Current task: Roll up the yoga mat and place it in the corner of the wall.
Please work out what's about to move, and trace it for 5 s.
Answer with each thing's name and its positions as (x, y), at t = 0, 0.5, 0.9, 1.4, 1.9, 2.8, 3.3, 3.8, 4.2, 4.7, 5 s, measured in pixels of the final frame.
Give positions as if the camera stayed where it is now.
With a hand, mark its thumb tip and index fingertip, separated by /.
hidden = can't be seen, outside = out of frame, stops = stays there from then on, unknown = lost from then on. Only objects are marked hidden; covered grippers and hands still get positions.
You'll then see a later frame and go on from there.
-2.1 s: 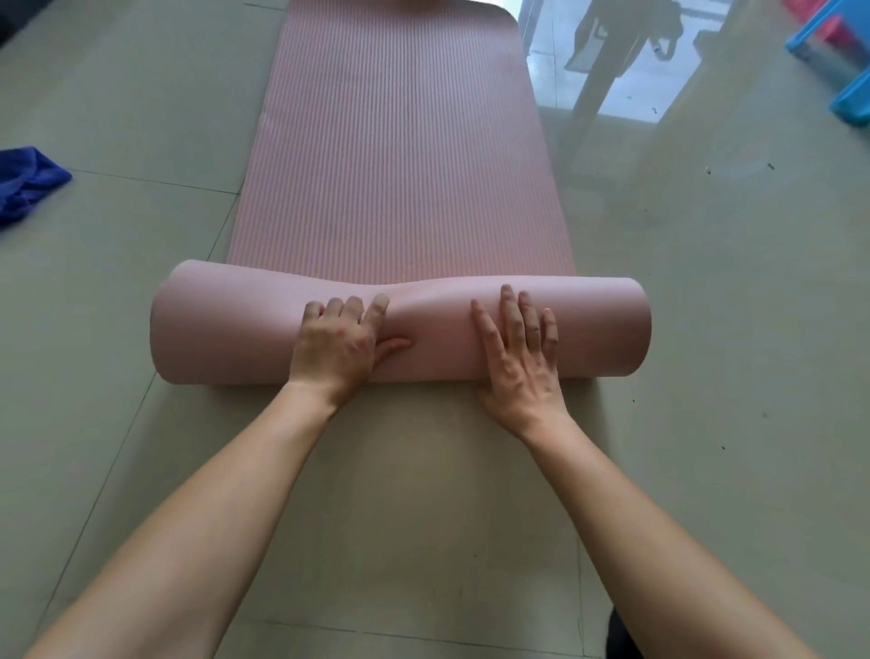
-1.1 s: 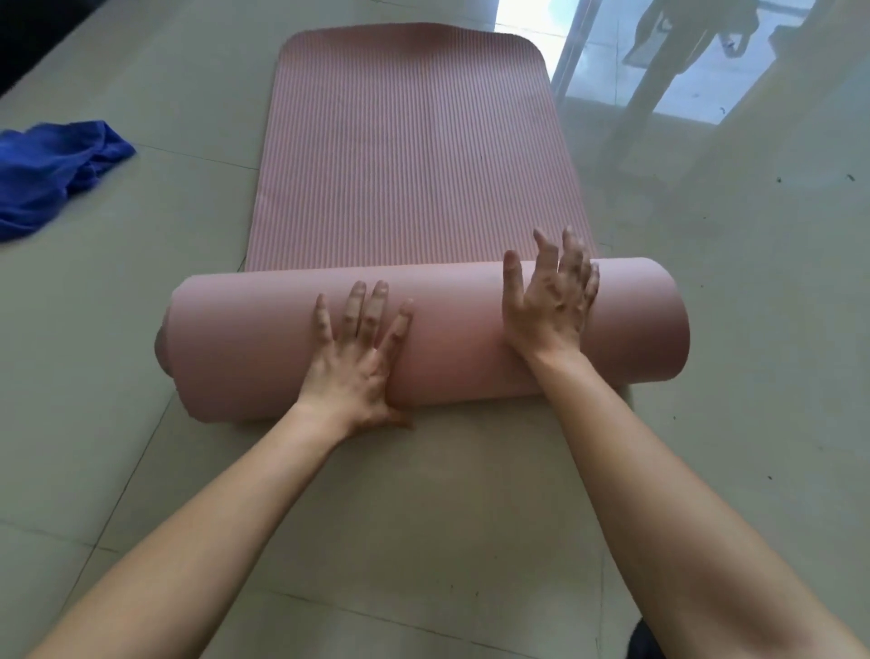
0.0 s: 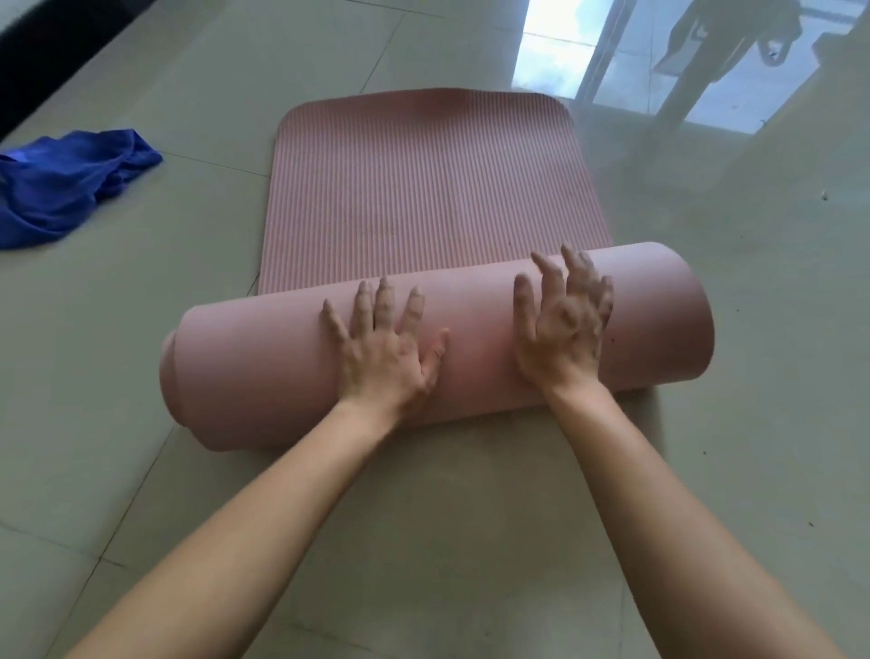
pink yoga mat: (438, 306) (439, 281) (463, 347) (462, 288) (468, 302) (472, 304) (480, 291) (579, 18) outside outside outside
left hand: (438, 336)/(411, 298) (429, 253)/(406, 257) (458, 299)/(433, 310) (450, 377)/(418, 264) (414, 359)/(438, 273) (483, 300)/(439, 249) (478, 267)/(434, 231) (349, 52)/(334, 47) outside unknown
right hand: (522, 279)/(538, 255) (533, 350)/(516, 266) (543, 409)/(534, 299) (552, 266)/(554, 241) (532, 327)/(576, 273) (589, 285)/(664, 256) (669, 264)/(651, 300) outside unknown

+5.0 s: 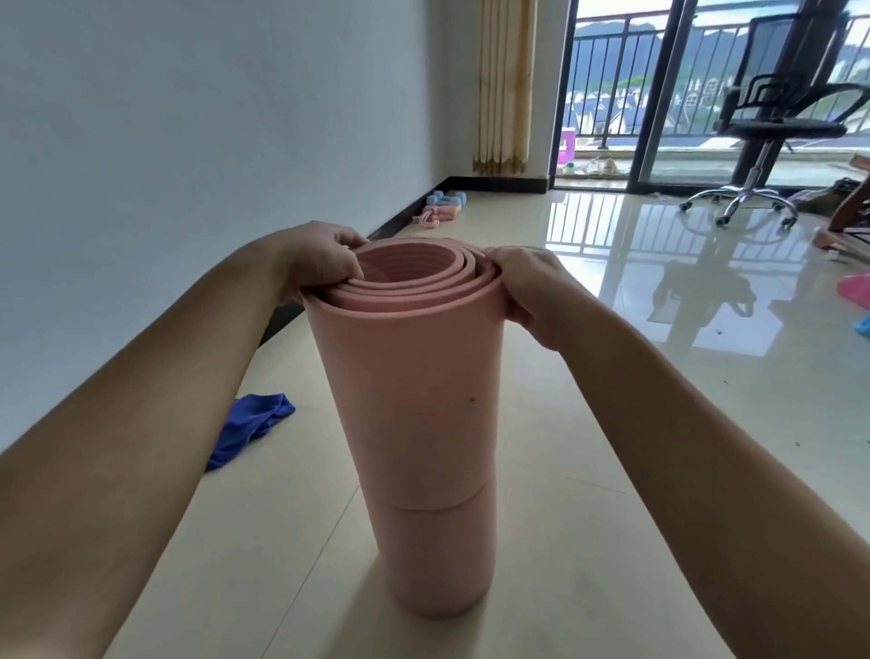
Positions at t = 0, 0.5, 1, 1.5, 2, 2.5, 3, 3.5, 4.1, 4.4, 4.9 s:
pink yoga mat: (421, 414) (431, 406) (441, 426) (428, 290) outside outside outside outside (507, 23) (496, 23) (474, 58)
left hand: (354, 285)/(385, 260) (341, 303)/(398, 276) (382, 304)/(383, 264) outside outside outside outside outside outside outside (473, 30)/(470, 33)
right hand: (492, 266)/(465, 280) (483, 240)/(463, 243) (500, 300)/(453, 268) outside outside outside outside outside outside outside (488, 32)/(481, 29)

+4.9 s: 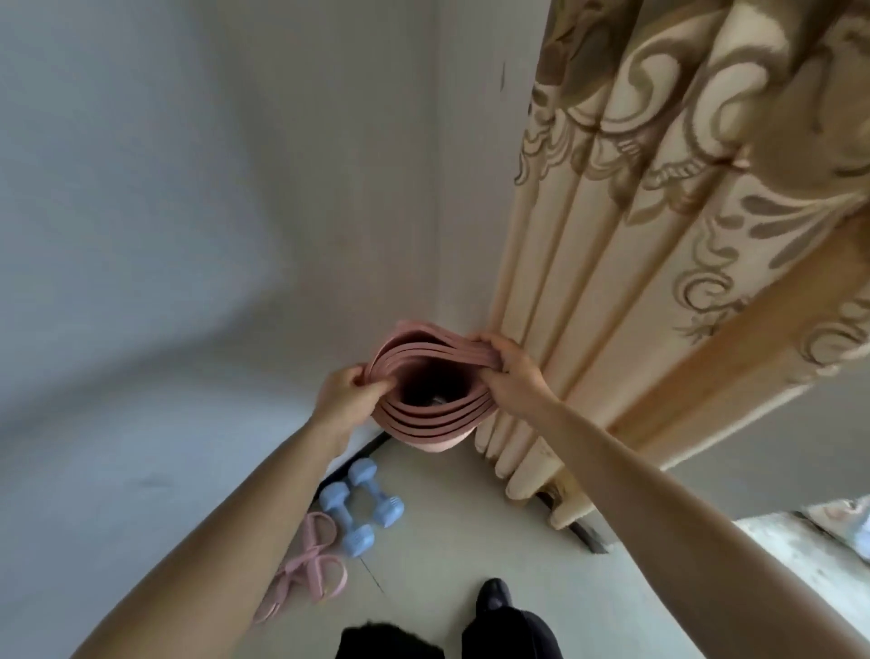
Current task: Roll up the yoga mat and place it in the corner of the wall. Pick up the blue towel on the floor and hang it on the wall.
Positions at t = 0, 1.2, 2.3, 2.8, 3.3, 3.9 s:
pink yoga mat: (432, 387) (434, 379) (420, 433) stops
left hand: (395, 380)/(393, 374) (395, 349)/(388, 337) unknown
right hand: (487, 370)/(466, 343) (447, 342)/(449, 333) outside unknown

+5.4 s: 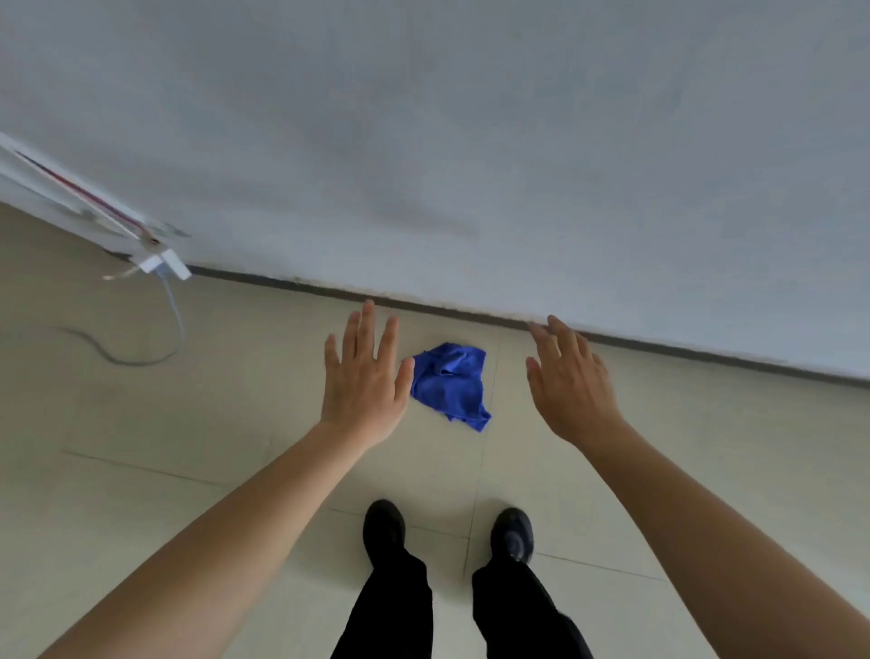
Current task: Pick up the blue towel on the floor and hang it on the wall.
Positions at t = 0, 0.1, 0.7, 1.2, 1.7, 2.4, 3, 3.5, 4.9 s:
blue towel: (451, 382) (451, 382) (452, 381) (466, 380) (628, 531) hidden hidden hidden hidden
left hand: (408, 357)/(388, 321) (407, 364)/(399, 340) (425, 391)/(416, 378) (420, 390)/(408, 387) (392, 178)/(465, 146) unknown
right hand: (532, 360)/(537, 322) (506, 374)/(511, 340) (478, 402)/(480, 404) (538, 384)/(526, 383) outside/(800, 615) unknown

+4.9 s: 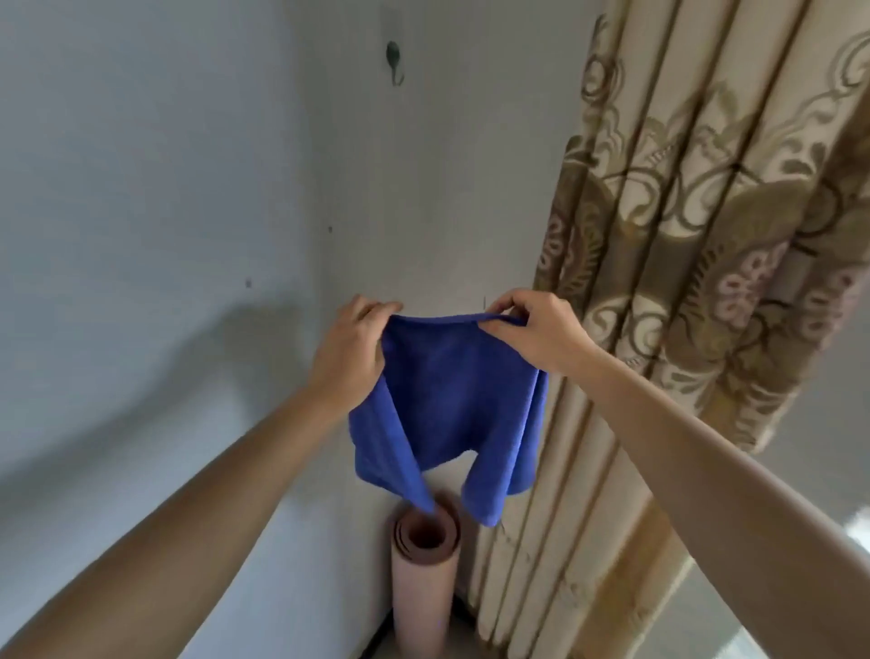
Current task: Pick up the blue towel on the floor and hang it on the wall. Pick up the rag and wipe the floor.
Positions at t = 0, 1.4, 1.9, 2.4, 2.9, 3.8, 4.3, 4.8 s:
blue towel: (446, 401) (394, 235) (403, 242) (403, 242) hidden hidden hidden hidden
left hand: (362, 337)/(388, 310) (366, 100)/(359, 112) (350, 278)/(337, 279) (187, 585)/(82, 588) unknown
right hand: (482, 324)/(489, 322) (420, 131)/(409, 121) (431, 242)/(434, 221) (312, 410)/(299, 360) unknown

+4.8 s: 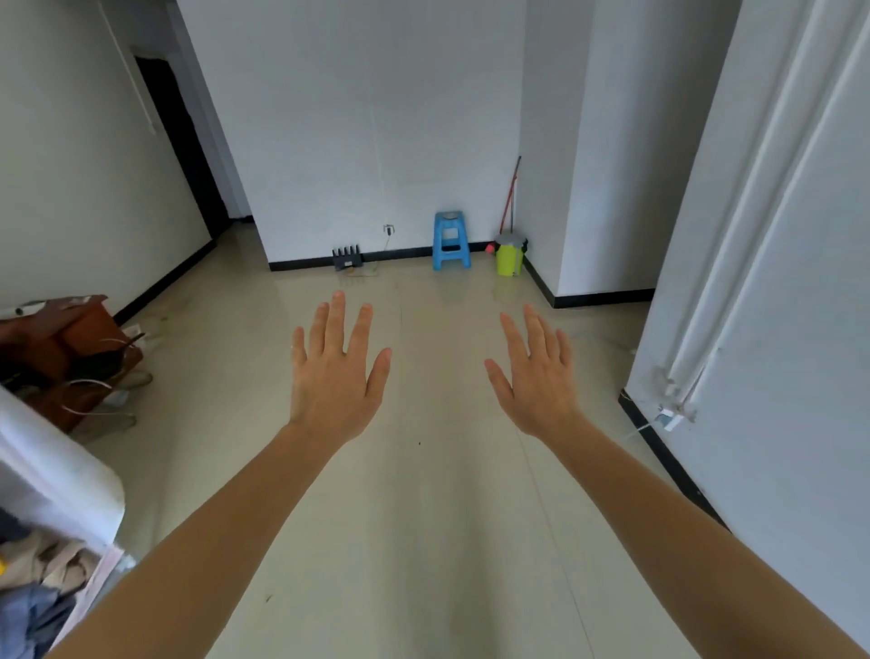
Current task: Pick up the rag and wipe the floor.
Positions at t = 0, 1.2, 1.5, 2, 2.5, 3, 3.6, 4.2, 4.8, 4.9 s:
small pinkish-beige rag: (450, 216) (450, 216) (450, 216) (450, 216) (450, 216) (450, 216) (450, 216) (450, 216) (458, 174) (458, 170)
left hand: (383, 352)/(361, 312) (381, 179)/(375, 167) (375, 171)/(369, 161) (389, 162)/(386, 156) (401, 151)/(399, 146) (411, 150)/(410, 147) (433, 176)/(435, 172) (436, 218)/(439, 217) (442, 171)/(446, 168) (444, 166)/(448, 163)
right hand: (491, 362)/(510, 318) (418, 186)/(427, 173) (404, 176)/(410, 163) (417, 168)/(422, 158) (424, 161)/(428, 153) (429, 157)/(434, 149) (449, 182)/(454, 180) (446, 219)/(450, 219) (456, 171)/(457, 172) (456, 167)/(457, 167)

